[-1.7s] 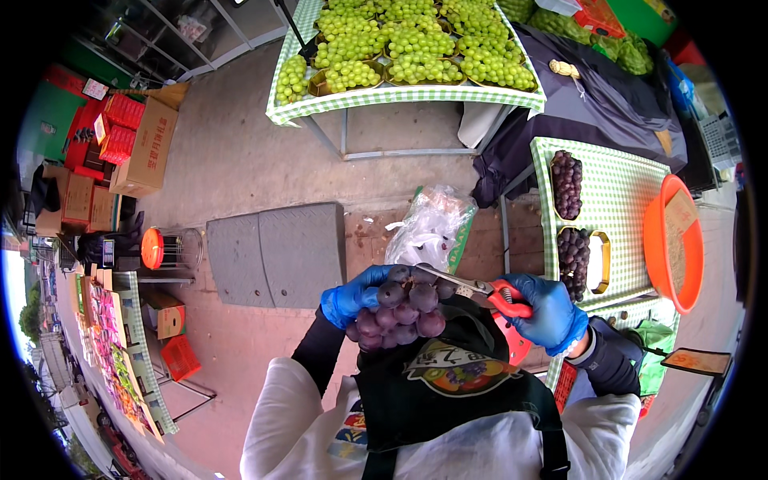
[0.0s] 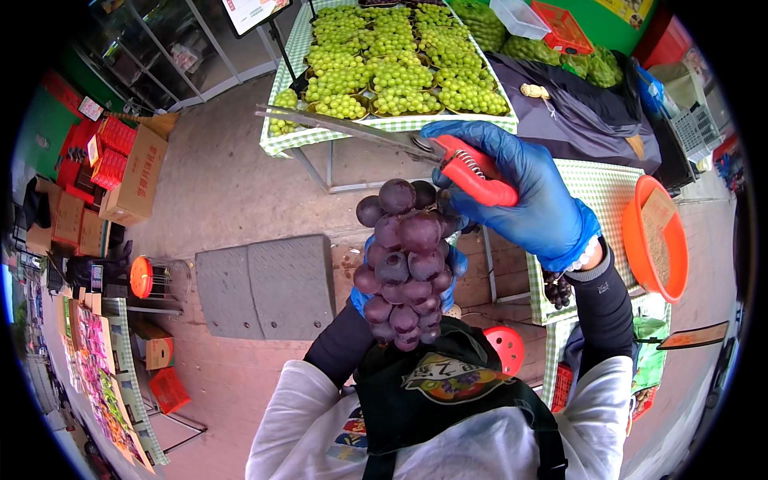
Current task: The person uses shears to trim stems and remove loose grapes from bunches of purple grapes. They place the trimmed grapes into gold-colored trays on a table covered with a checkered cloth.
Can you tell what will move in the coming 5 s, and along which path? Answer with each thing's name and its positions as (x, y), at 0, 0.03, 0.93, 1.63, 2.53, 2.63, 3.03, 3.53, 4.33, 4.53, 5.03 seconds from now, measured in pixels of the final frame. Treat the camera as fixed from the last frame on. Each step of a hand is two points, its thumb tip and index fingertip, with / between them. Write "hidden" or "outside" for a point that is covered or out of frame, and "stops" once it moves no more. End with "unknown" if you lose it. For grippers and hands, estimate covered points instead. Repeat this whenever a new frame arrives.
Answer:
red-handled shears: (434, 152) (442, 147) (492, 171) (489, 180) (509, 162) (508, 162) (497, 159) (469, 153) (551, 226) (562, 231) (598, 257)
bunch of purple grapes: (406, 262) (405, 261) (386, 268) (403, 274) (454, 215) (454, 217) (457, 225) (427, 219) (442, 220) (499, 242) (581, 270)
left hand: (391, 231)/(434, 251) (388, 231)/(434, 253) (372, 238)/(392, 265) (386, 244)/(425, 244) (422, 179)/(457, 183) (418, 178)/(459, 182) (410, 176)/(460, 180) (397, 177)/(438, 179) (414, 183)/(454, 189) (482, 206)/(508, 217) (581, 252)/(580, 262)
right hand: (455, 192)/(437, 136) (456, 190)/(440, 134) (475, 222)/(477, 150) (473, 238)/(477, 169) (487, 202)/(484, 171) (492, 201)/(482, 172) (494, 193)/(464, 186) (462, 191)/(452, 174) (525, 257)/(533, 224) (547, 254)/(543, 232) (593, 272)/(586, 258)

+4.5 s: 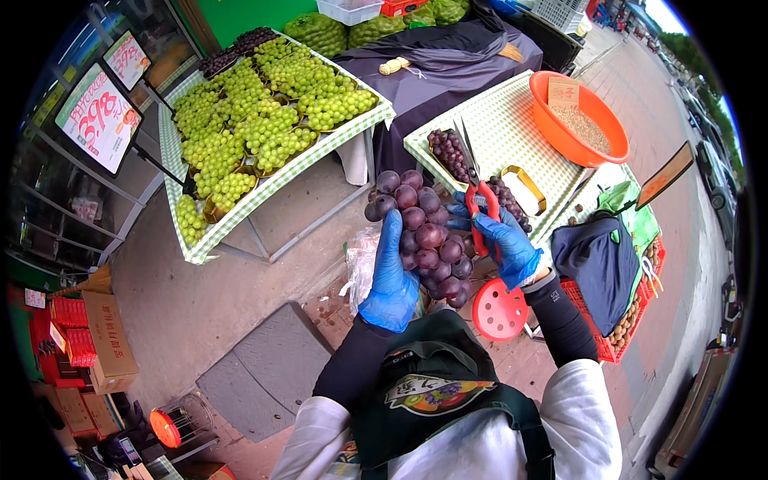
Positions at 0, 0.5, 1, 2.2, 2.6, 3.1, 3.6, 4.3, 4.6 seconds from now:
red-handled shears: (476, 186) (531, 177) (541, 169) (522, 175) (547, 185) (509, 205) (543, 237) (560, 241) (513, 249)
bunch of purple grapes: (424, 235) (522, 198) (539, 184) (520, 196) stops
left hand: (388, 215)/(419, 207) (512, 184)/(517, 192) (537, 172)/(536, 180) (510, 201)/(512, 204) (522, 206)/(517, 204) (504, 211)/(499, 213) (549, 104)/(537, 88) (508, 316)/(517, 292) (363, 458)/(385, 422)
right hand: (474, 216)/(460, 197) (534, 193)/(521, 184) (545, 179)/(535, 179) (527, 186)/(524, 184) (544, 193)/(543, 189) (511, 221)/(506, 202) (533, 241)/(539, 236) (549, 251)/(560, 244) (488, 255)/(497, 238)

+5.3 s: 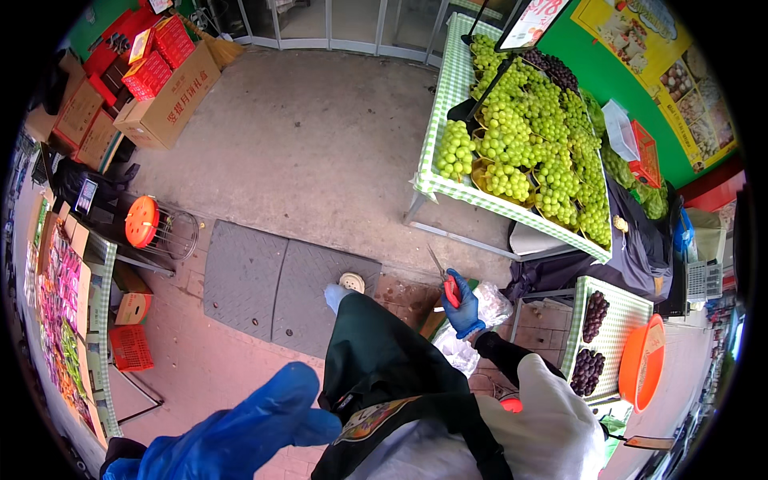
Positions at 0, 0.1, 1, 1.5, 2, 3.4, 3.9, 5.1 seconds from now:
red-handled shears: (446, 280) (411, 254) (386, 59) (457, 47) (488, 67) (468, 52) (410, 55) (193, 307)
bunch of purple grapes: hidden hidden (534, 56) (534, 56) (534, 56) (539, 63) (448, 37) (211, 257)
gold tray: hidden hidden (531, 59) (531, 59) (531, 59) (535, 65) (451, 44) (231, 276)
left hand: (355, 477)/(371, 412) (216, 295)/(269, 267) (236, 122)/(236, 126) (445, 39)/(444, 44) (509, 58)/(501, 58) (510, 51)/(517, 56) (457, 23)/(468, 38) (281, 268)/(274, 307)
right hand: (443, 296)/(450, 273) (418, 271)/(424, 246) (370, 64)/(377, 58) (446, 45)/(457, 47) (478, 61)/(490, 68) (457, 44)/(470, 54) (402, 42)/(412, 58) (190, 256)/(217, 278)

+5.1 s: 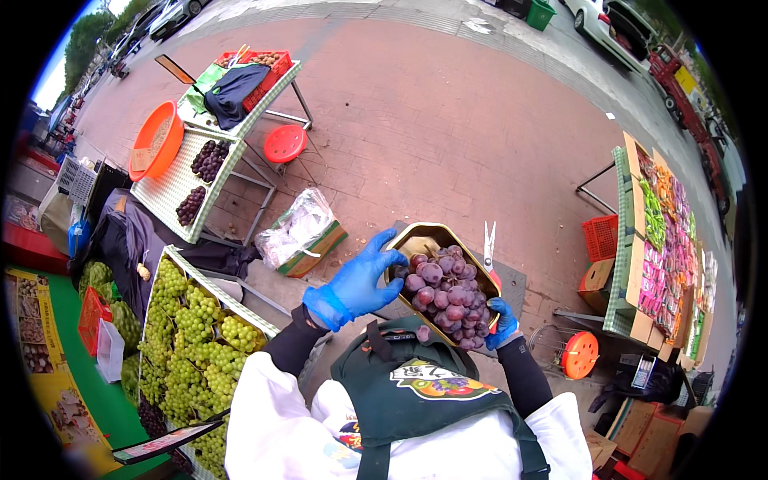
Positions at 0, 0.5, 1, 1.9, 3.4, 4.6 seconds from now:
red-handled shears: (488, 269) (479, 198) (407, 162) (333, 103) (223, 162) (213, 182)
bunch of purple grapes: (446, 293) (450, 216) (382, 180) (320, 120) (241, 169) (238, 193)
gold tray: (439, 283) (443, 213) (373, 182) (317, 124) (242, 181) (236, 201)
single purple grape: hidden (402, 202) (301, 159) hidden hidden hidden
left hand: (401, 282)/(407, 261) (404, 211)/(397, 201) (304, 160)/(298, 156) (286, 162)/(282, 167) (236, 171)/(242, 195) (287, 222)/(285, 228)
right hand: (487, 305)/(470, 291) (486, 223)/(468, 224) (418, 184)/(410, 189) (344, 108)/(340, 117) (241, 154)/(238, 165) (226, 170)/(233, 182)

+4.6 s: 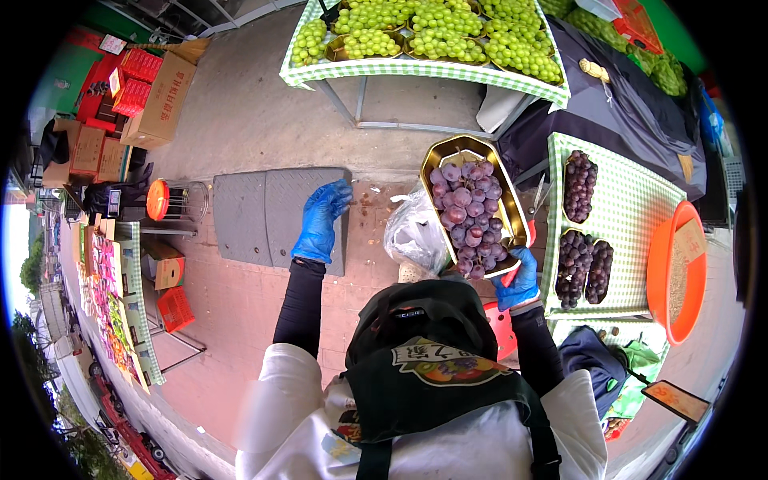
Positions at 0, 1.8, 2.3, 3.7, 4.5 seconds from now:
red-handled shears: (532, 221) hidden (508, 223) (551, 239) (629, 237)
bunch of purple grapes: (470, 216) (462, 220) (462, 225) (548, 173) (506, 148)
gold tray: (474, 204) (463, 213) (465, 217) (498, 216) (608, 208)
handful of loose purple grapes: hidden hidden hidden (509, 249) (607, 224)
single purple grape: (364, 200) (377, 220) hidden hidden hidden
left hand: (332, 190)/(342, 185) (378, 223)/(375, 214) (432, 175)/(441, 161) (502, 101)/(548, 121) (467, 113)/(492, 112)
right hand: (513, 249)/(496, 234) (475, 216)/(461, 209) (494, 245)/(484, 235) (529, 253)/(522, 246) (620, 230)/(614, 232)

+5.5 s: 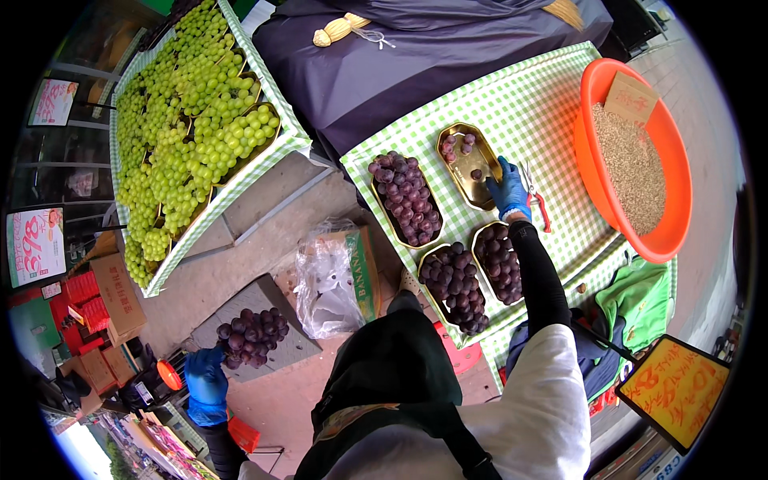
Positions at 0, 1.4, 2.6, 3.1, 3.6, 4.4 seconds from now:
bunch of purple grapes: (251, 336) (260, 344) (266, 353) (270, 358) (257, 366) (249, 382)
handful of loose purple grapes: (458, 148) (445, 151) (440, 150) (442, 172) (314, 380) (280, 416)
left hand: (215, 362)/(220, 350) (227, 375)/(233, 362) (237, 383)/(242, 371) (245, 386)/(248, 377) (238, 381)/(239, 373) (235, 388)/(235, 383)
right hand: (492, 180)/(505, 158) (446, 163)/(440, 142) (436, 154)/(441, 146) (447, 156)/(440, 151) (323, 366)/(306, 361) (283, 412)/(262, 388)

